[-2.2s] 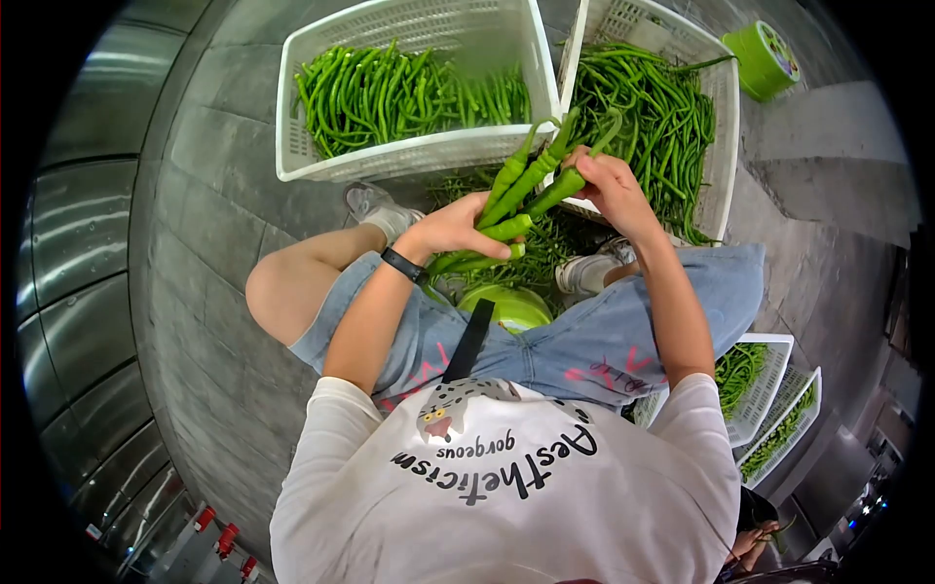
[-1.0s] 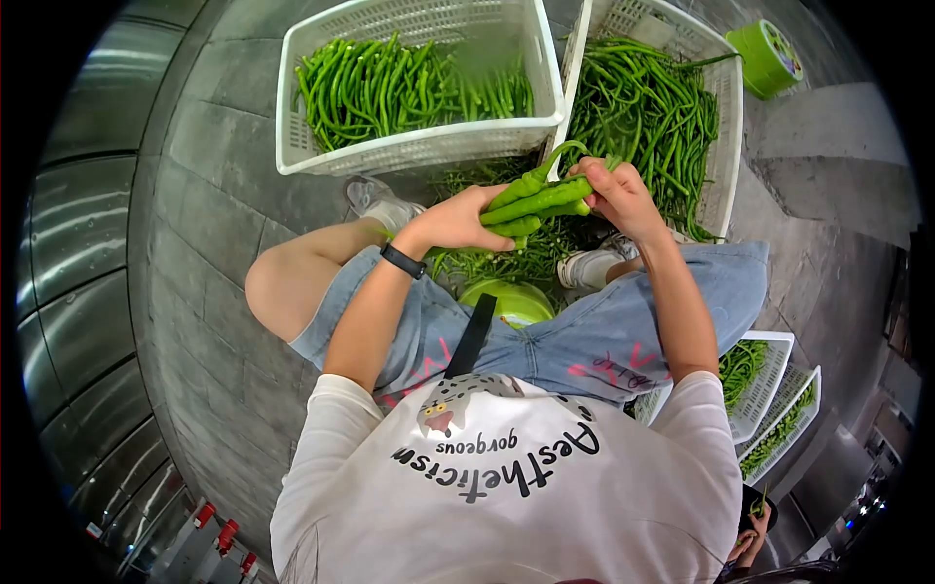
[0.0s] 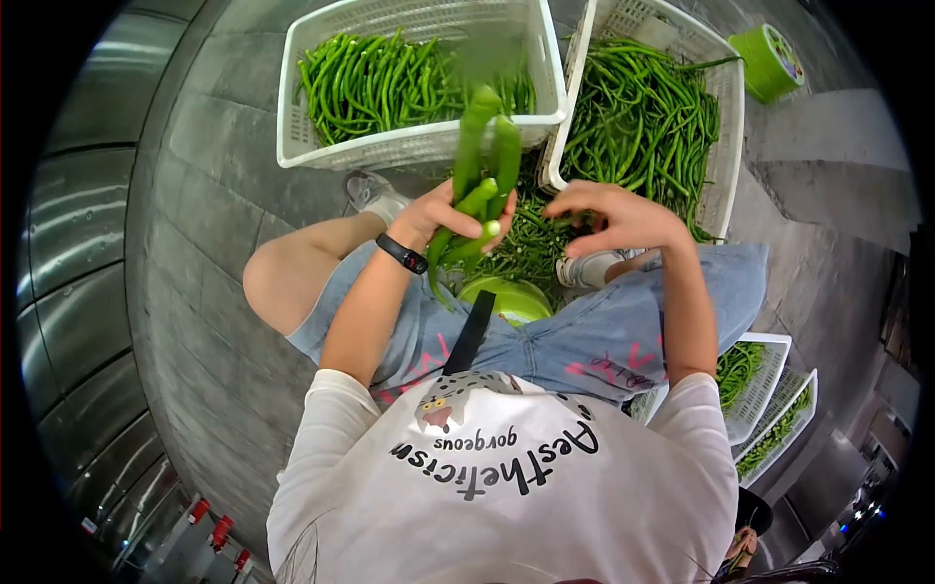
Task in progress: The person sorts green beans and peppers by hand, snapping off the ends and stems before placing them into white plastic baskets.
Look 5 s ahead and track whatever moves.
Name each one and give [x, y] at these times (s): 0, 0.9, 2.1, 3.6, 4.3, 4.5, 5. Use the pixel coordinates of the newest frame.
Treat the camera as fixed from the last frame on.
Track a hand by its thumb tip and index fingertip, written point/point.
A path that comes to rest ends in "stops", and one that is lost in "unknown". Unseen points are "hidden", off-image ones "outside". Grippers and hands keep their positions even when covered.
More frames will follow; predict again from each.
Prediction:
bunch of long green peppers: [476, 190] [508, 211] [461, 183] [386, 146] [482, 190] [501, 212] [502, 221]
left hand: [480, 235]/[510, 204] [486, 267]/[552, 243] [479, 159]/[482, 146] [410, 129]/[407, 115] [494, 227]/[512, 203] [508, 258]/[525, 237] [501, 269]/[525, 242]
right hand: [570, 254]/[552, 215] [594, 150]/[588, 173] [493, 231]/[493, 201] [492, 275]/[488, 270] [546, 125]/[523, 116] [528, 142]/[513, 146] [570, 108]/[559, 127]

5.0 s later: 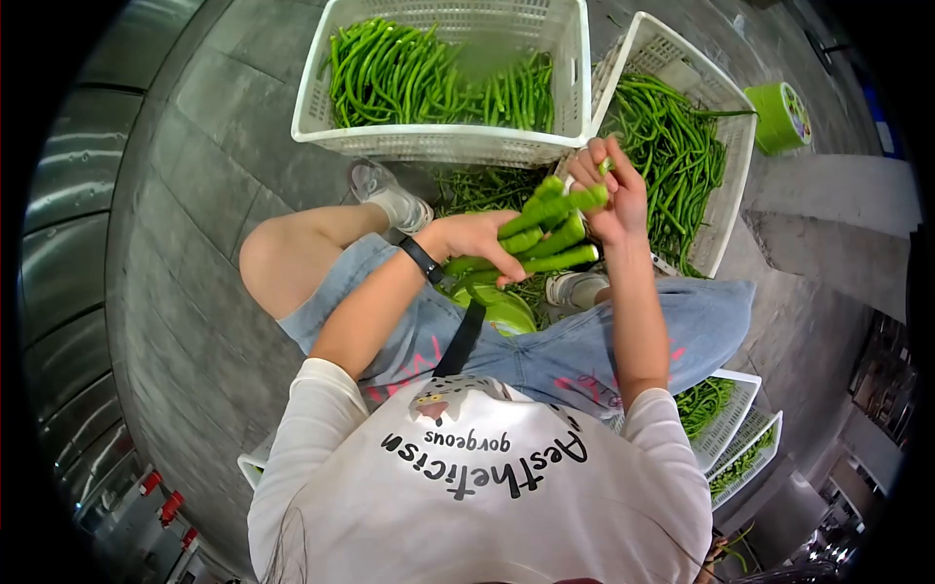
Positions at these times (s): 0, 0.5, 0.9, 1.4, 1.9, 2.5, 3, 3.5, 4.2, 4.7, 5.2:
bunch of long green peppers: [529, 234] [426, 156] [463, 160] [440, 152] [421, 154] [439, 152] [552, 177] [561, 6] hidden hidden hidden
single long green pepper: hidden hidden hidden hidden hidden hidden hidden hidden hidden [456, 59] [588, 195]
left hand: [519, 279]/[543, 257] [424, 114]/[430, 108] [493, 156]/[484, 147] [434, 122]/[440, 128] [411, 127]/[413, 129] [439, 127]/[441, 128] [541, 213]/[521, 159] [516, 203]/[512, 155] [513, 238]/[519, 213] [495, 171]/[499, 141] [581, 212]/[582, 201]
right hand: [612, 139]/[602, 156] [546, 184]/[540, 176] [535, 182]/[538, 135] [537, 164]/[537, 162] [444, 200]/[467, 198] [474, 270]/[473, 242] [493, 200]/[507, 161] outside [464, 129]/[470, 122] [474, 46]/[485, 46] [598, 198]/[604, 209]

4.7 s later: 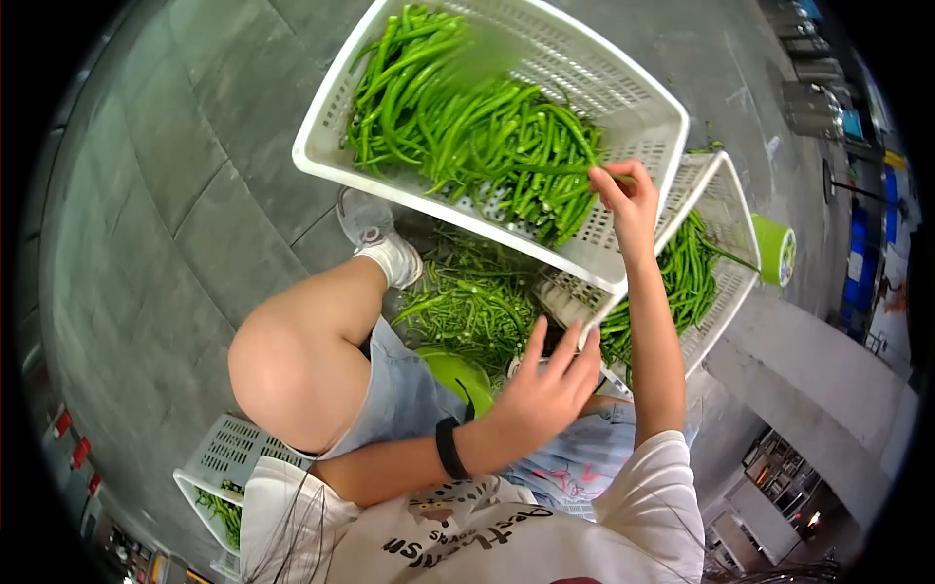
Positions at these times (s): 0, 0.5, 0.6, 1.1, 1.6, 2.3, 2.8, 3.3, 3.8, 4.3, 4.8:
single long green pepper: [562, 169] [635, 426] [635, 445] [730, 309] [705, 357] [672, 408] [686, 347] [656, 448] [670, 385] [672, 398] [653, 394]
left hand: [573, 387]/[590, 354] [623, 437]/[629, 434] [627, 447]/[633, 441] [711, 316]/[729, 315] [596, 360]/[609, 342] [650, 388]/[688, 395] [685, 351]/[685, 347] [649, 451]/[649, 439] [678, 385]/[662, 384] [677, 403]/[665, 399] [669, 406]/[665, 392]
right hand: [595, 171]/[603, 174] [640, 429]/[638, 433] [654, 444]/[649, 444] [546, 421]/[548, 401] [619, 355]/[617, 356] [684, 427]/[690, 407] [613, 447]/[633, 417] [680, 444]/[670, 449] [564, 445]/[567, 397] [664, 334]/[666, 336] [710, 362]/[703, 354]

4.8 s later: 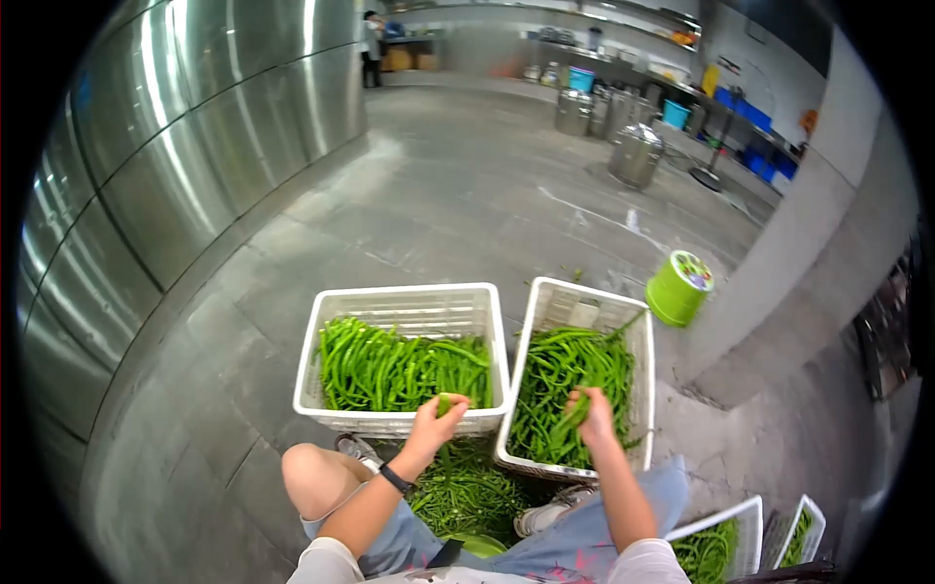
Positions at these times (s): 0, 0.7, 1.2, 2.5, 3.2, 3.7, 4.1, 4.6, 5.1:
single long green pepper: [444, 404] [395, 387] [466, 424] [447, 423] [430, 439] [442, 425] [446, 434] [457, 453] [447, 435]
small bunch of green peppers: [574, 416] [455, 436] [510, 419] [485, 449] [489, 453] [469, 454] [480, 450] [497, 467] [471, 451]
left hand: [464, 406]/[467, 405] [407, 371]/[420, 375] [487, 417]/[487, 421] [475, 423]/[479, 417] [462, 446]/[466, 426] [462, 419]/[477, 423] [470, 434]/[475, 439] [483, 455]/[488, 453] [467, 429]/[477, 434]
right hand: [587, 389]/[577, 390] [483, 482]/[480, 473] [520, 400]/[512, 402] [485, 454]/[493, 447] [490, 455]/[497, 449] [474, 496]/[466, 486] [476, 458]/[479, 448] [498, 438]/[493, 447] [459, 462]/[466, 447]

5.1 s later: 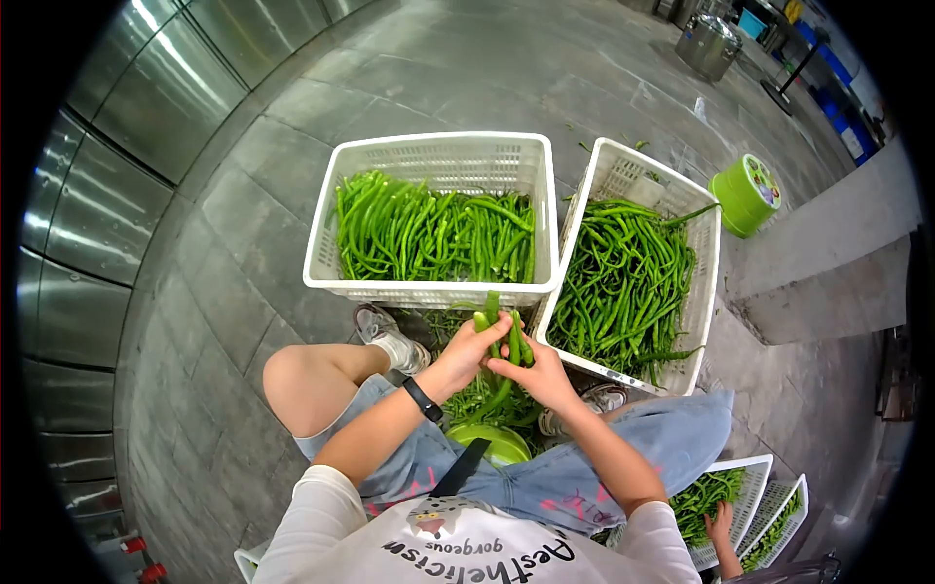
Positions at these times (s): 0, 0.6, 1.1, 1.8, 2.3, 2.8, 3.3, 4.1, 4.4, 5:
single long green pepper: [481, 323] [436, 314] [434, 309] [433, 303] [474, 336] [468, 323] [476, 322] hidden hidden hidden
small bunch of green peppers: [510, 347] [570, 325] [531, 358] [527, 342] [532, 363] [541, 358] [537, 340] [530, 334] [520, 339] [481, 326]
left hand: [508, 318]/[520, 323] [473, 296]/[485, 294] [521, 420]/[548, 421] [455, 284]/[467, 274] [515, 358]/[511, 356] [495, 331]/[485, 319] [502, 320]/[509, 322] [522, 330]/[531, 326] [527, 359]/[526, 328] [506, 323]/[500, 315]
right hand: [492, 362]/[503, 340] [563, 312]/[559, 321] [518, 356]/[518, 355] [515, 368]/[512, 347] [512, 374]/[508, 366] [532, 330]/[527, 338] [527, 333]/[526, 344] [539, 320]/[530, 327] [536, 320]/[520, 318] [687, 373]/[739, 307]

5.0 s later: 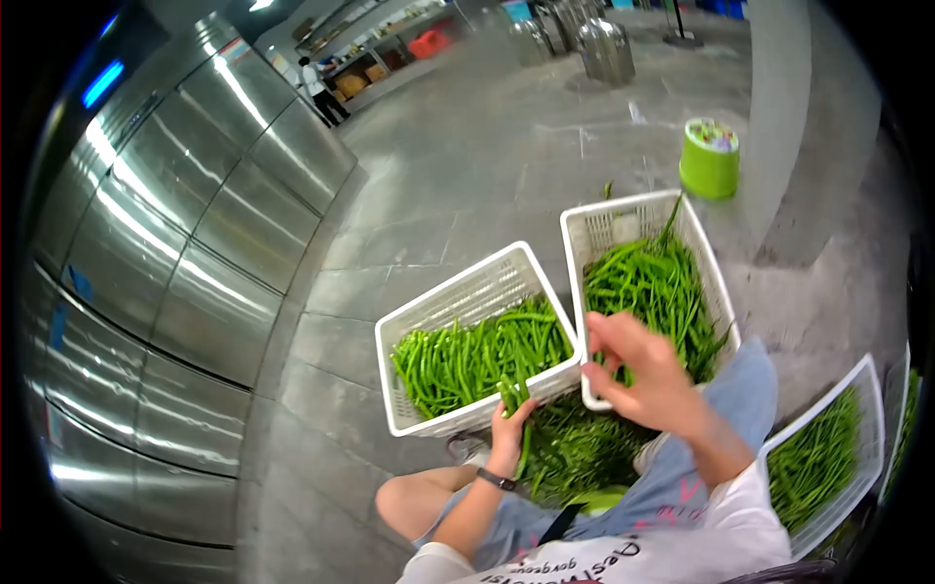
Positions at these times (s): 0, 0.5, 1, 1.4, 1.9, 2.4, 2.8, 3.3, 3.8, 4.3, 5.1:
small bunch of green peppers: [517, 410] [525, 411] [547, 405] [545, 407] [547, 411] [478, 413] [481, 419] [483, 419] [509, 407] [531, 359] [567, 346]
handful of stemmed green peppers: hidden hidden hidden hidden hidden hidden hidden hidden [663, 282] [646, 256] [596, 319]
left hand: [533, 400]/[529, 397] [540, 409]/[535, 405] [562, 422]/[560, 406] [562, 422]/[560, 406] [562, 426]/[561, 411] [460, 385]/[470, 379] [467, 392]/[463, 385] [476, 393]/[472, 388] [508, 380]/[503, 376] [554, 362]/[543, 347] [585, 350]/[578, 328]

